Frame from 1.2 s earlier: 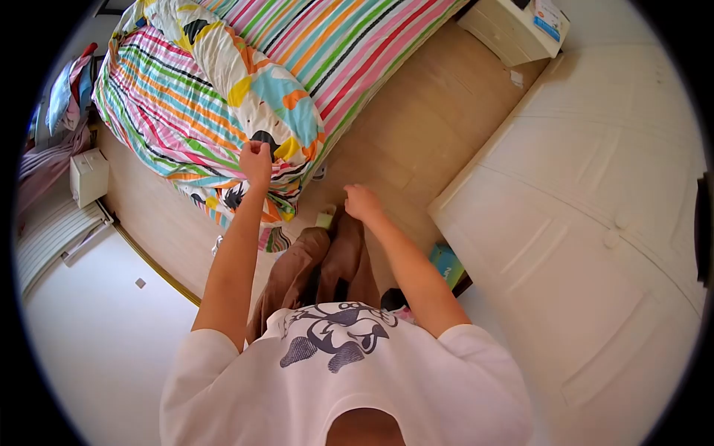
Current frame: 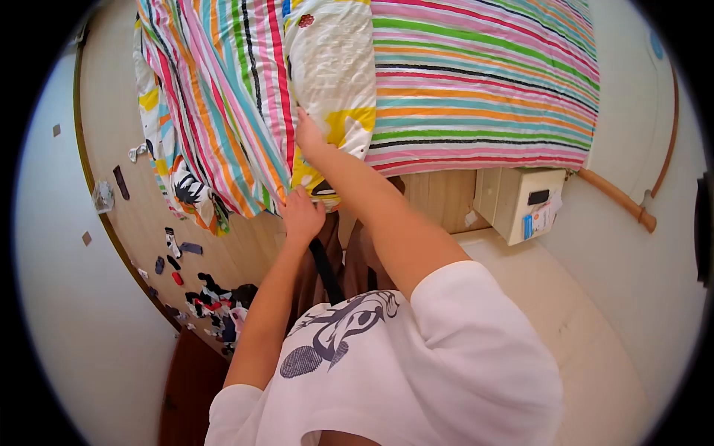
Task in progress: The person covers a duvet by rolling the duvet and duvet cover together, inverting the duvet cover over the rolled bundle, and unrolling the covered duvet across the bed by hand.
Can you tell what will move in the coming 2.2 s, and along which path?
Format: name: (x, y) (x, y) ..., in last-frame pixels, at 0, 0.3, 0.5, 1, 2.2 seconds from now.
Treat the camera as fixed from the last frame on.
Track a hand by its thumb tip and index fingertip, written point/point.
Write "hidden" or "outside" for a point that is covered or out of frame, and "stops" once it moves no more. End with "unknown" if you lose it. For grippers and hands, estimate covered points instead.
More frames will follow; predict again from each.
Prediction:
striped and cartoon-print duvet with cover: (259, 100) (306, 96) (351, 86) (391, 83) (411, 99)
left hand: (320, 203)/(301, 186) (316, 220)/(300, 196) (346, 181)/(339, 168) (457, 180)/(447, 157) (467, 201)/(464, 178)
right hand: (298, 133)/(296, 125) (406, 120)/(401, 116) (473, 131)/(469, 126) (420, 117)/(443, 85) (488, 139)/(485, 123)

